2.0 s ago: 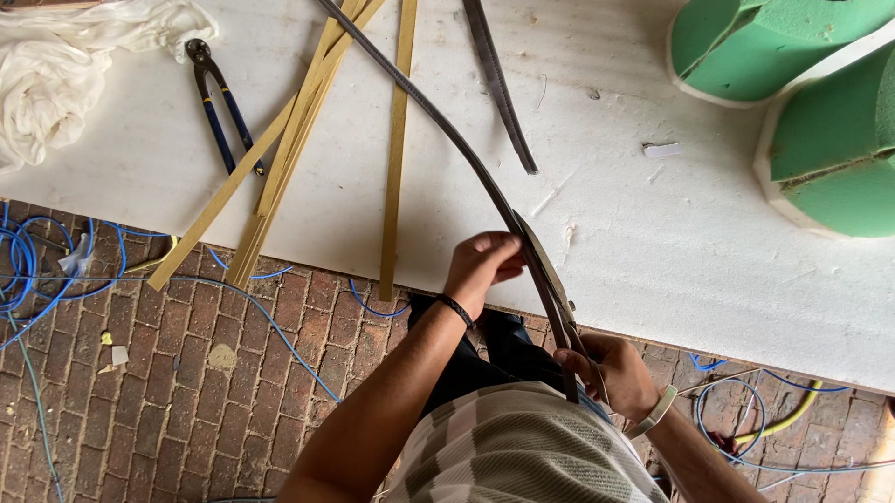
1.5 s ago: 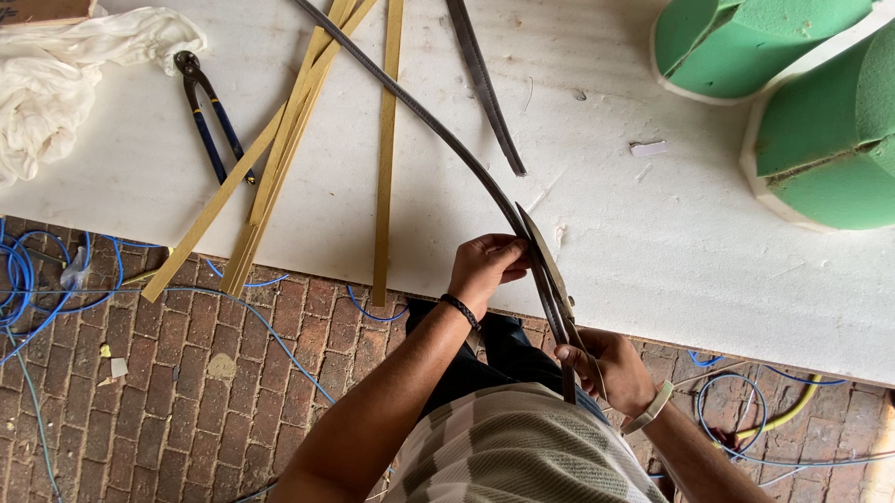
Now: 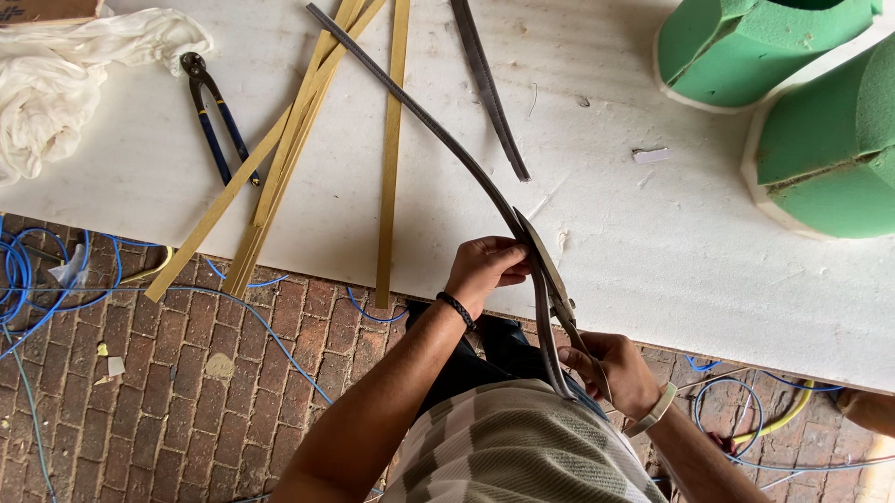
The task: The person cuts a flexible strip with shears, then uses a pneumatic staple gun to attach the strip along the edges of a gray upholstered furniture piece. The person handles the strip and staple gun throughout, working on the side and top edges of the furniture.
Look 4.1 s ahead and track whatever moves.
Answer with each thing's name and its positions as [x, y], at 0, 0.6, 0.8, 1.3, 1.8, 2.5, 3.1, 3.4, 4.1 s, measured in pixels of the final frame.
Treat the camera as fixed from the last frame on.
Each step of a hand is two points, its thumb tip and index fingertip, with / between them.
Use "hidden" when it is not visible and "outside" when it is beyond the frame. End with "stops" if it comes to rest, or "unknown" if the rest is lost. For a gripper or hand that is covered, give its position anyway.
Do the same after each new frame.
dark gray flexible strip: [488, 186] [486, 186] [489, 190] [501, 196] [498, 203] [505, 224] [507, 229] [512, 234] [520, 252]
left hand: [522, 249]/[525, 251] [512, 237]/[516, 240] [514, 240]/[517, 242] [524, 248]/[529, 250] [509, 232]/[513, 234] [515, 251]/[518, 251] [507, 237]/[511, 239] [512, 246]/[515, 247] [504, 238]/[509, 238]
right hand: [564, 353]/[568, 357] [570, 355]/[560, 341] [568, 359]/[561, 354] [567, 352]/[560, 354] [566, 352]/[558, 349] [556, 355]/[550, 348] [563, 352]/[554, 348] [559, 348]/[551, 339] [557, 346]/[553, 351]

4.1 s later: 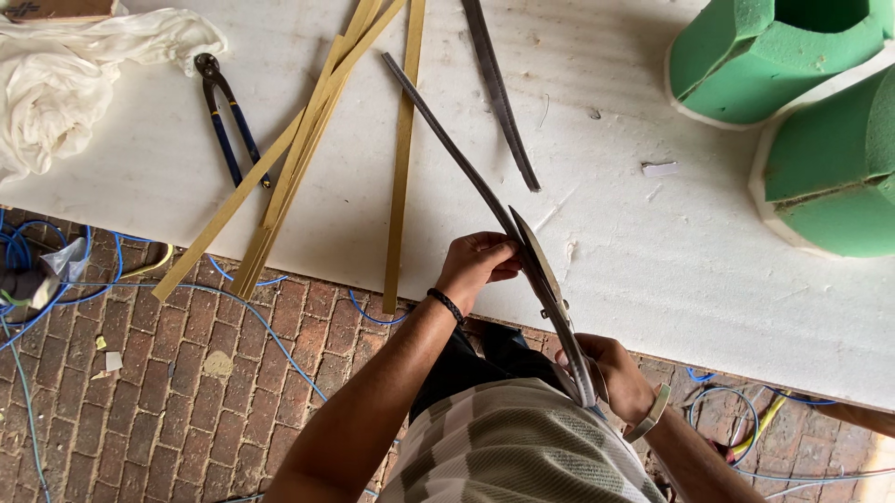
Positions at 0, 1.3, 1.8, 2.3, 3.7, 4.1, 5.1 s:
dark gray flexible strip: [527, 260] [533, 281] [539, 288] [547, 303] [568, 331] [586, 341] [611, 354]
left hand: [512, 246]/[517, 246] [509, 249]/[513, 249] [500, 234]/[506, 234] [507, 246]/[511, 246] [524, 263]/[528, 267] [510, 238]/[516, 237] [531, 261]/[533, 264]
right hand: [562, 354]/[557, 359] [565, 361]/[565, 368] [565, 365]/[568, 371] [561, 360]/[568, 370] [558, 359]/[572, 381] [558, 360]/[577, 382] [552, 356]/[569, 380]

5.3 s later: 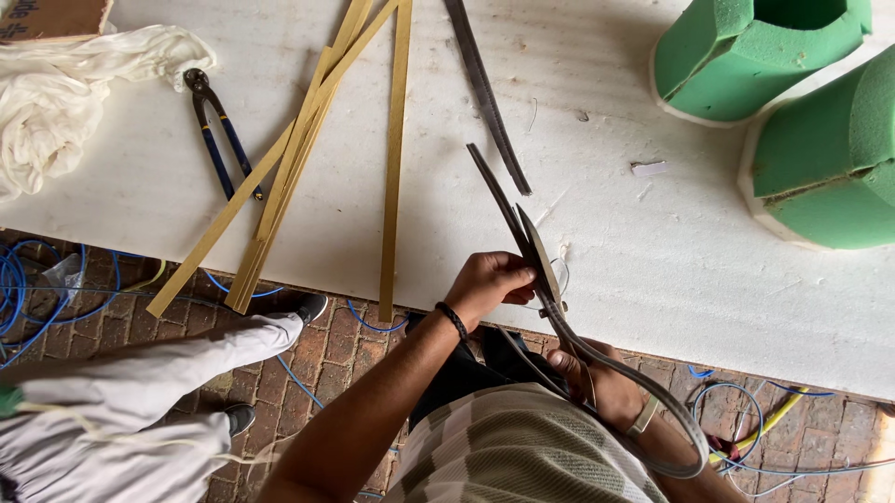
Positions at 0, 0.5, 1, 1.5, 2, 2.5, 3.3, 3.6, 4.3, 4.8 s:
large metal shears: [555, 306] [607, 285] [686, 266] [683, 287] [659, 303] [664, 311] [652, 318] [650, 314] [647, 316] [643, 317]
dark gray flexible strip: [613, 365] [622, 334] [600, 332] [644, 324] [639, 343] [651, 351] [618, 350] [611, 347] [610, 348] [604, 349]
left hand: [530, 273]/[533, 273] [516, 269]/[518, 274] [601, 309]/[601, 304] [653, 304]/[650, 311] [649, 259]/[648, 257] [696, 234]/[697, 231] [693, 253]/[688, 253] [689, 245]/[685, 246] [698, 236]/[691, 237] [688, 240]/[689, 238]
right hand: [550, 352]/[561, 374] [606, 339]/[595, 339] [656, 318]/[651, 314] [647, 338]/[645, 332] [633, 354]/[631, 348] [634, 386]/[623, 363] [609, 385]/[598, 364] [598, 375]/[593, 365] [591, 369]/[589, 365] [590, 357]/[580, 361]

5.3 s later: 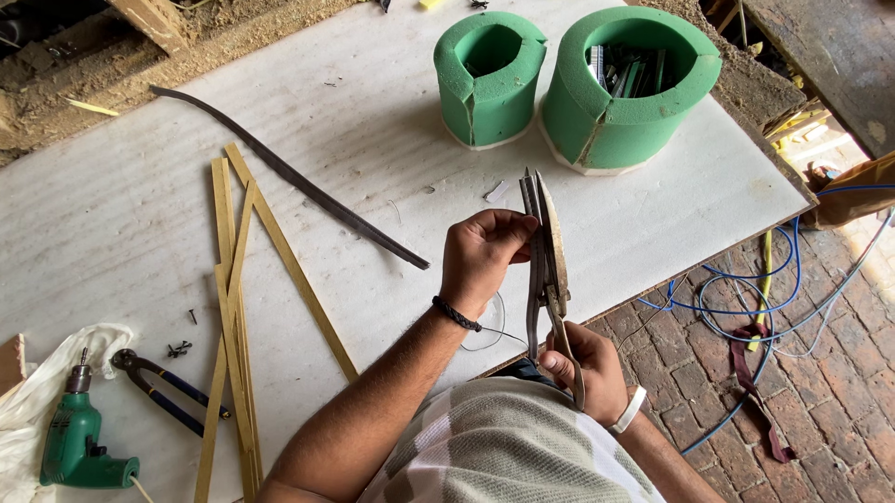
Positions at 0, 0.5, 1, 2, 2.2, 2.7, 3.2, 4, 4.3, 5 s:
large metal shears: [555, 292] [557, 282] [553, 281] [467, 275] [468, 270] [477, 283] [492, 301] [517, 312] [525, 309] [561, 328]
dark gray flexible strip: [531, 342] [528, 342] [524, 345] [445, 345] [443, 354] [335, 267] [330, 302] stops
dark gray flexible strip: [292, 176] [292, 176] [292, 176] [292, 176] [292, 176] [292, 176] [292, 176] [295, 195] [331, 166] [376, 199]
left hand: [529, 225]/[533, 224] [533, 234]/[538, 236] [532, 244]/[535, 245] [434, 249]/[436, 254] [439, 252]/[440, 254] [165, 152]/[174, 163] [421, 256]/[424, 265] [376, 286]/[376, 283] [418, 291]/[414, 282] [488, 296]/[488, 295]
right hand: [542, 357]/[547, 358] [545, 349]/[548, 350] [540, 342]/[546, 347] [469, 337]/[480, 336] [466, 331]/[477, 331] [474, 324]/[486, 343] [489, 340]/[501, 364] [525, 349]/[540, 371] [537, 345]/[555, 364] [582, 364]/[583, 363]

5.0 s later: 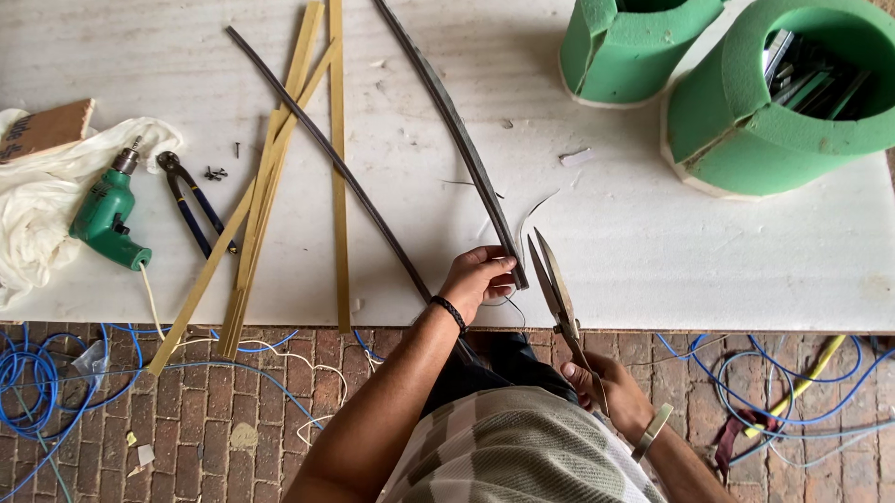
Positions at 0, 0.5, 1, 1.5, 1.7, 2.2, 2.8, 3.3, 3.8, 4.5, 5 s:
dark gray flexible strip: [446, 109] [458, 123] [460, 128] [462, 130] [463, 130] [463, 130] [472, 132] [476, 137] [482, 145] [491, 161] [500, 174]
left hand: [510, 258]/[511, 257] [519, 267]/[519, 268] [522, 269]/[524, 270] [524, 267]/[524, 268] [524, 267]/[524, 268] [524, 265]/[527, 265] [534, 283]/[536, 282] [537, 282]/[537, 284] [531, 274]/[536, 277] [540, 287]/[539, 292] [534, 276]/[538, 280]
right hand: [568, 365]/[570, 365] [559, 378]/[557, 391] [567, 376]/[567, 395] [562, 375]/[561, 392] [567, 375]/[565, 395] [562, 379]/[569, 398] [561, 375]/[570, 395] [558, 370]/[572, 394] [559, 366]/[568, 390] stops

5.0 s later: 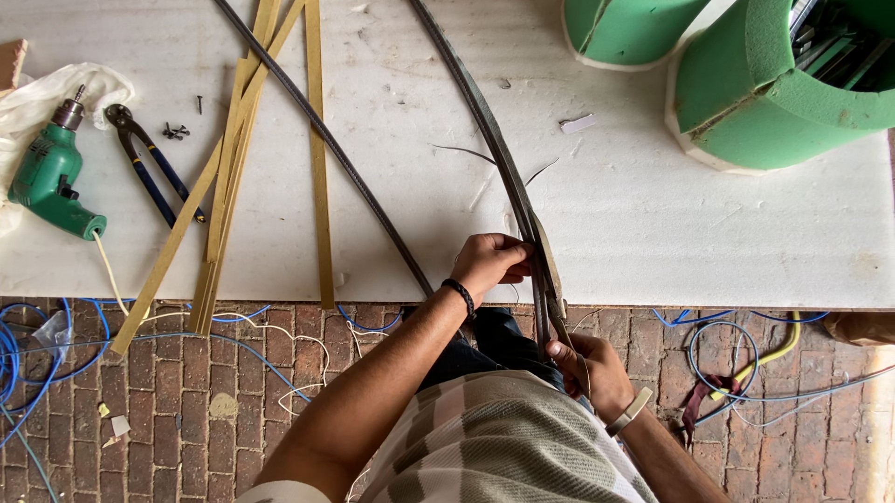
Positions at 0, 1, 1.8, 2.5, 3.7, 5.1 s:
large metal shears: [555, 303] [561, 287] [565, 289] [574, 297] stops
dark gray flexible strip: [495, 140] [509, 154] [515, 179] [529, 195] [533, 215] [542, 245]
left hand: [527, 250]/[531, 254] [534, 242]/[538, 245] [537, 241]/[540, 246] [541, 243]/[545, 246] [530, 232]/[534, 233] [539, 253]/[544, 256]
right hand: [550, 346]/[555, 364] [558, 333]/[558, 352] [563, 338]/[574, 358] [574, 348]/[579, 348] [577, 354]/[586, 366] [574, 352]/[579, 355]

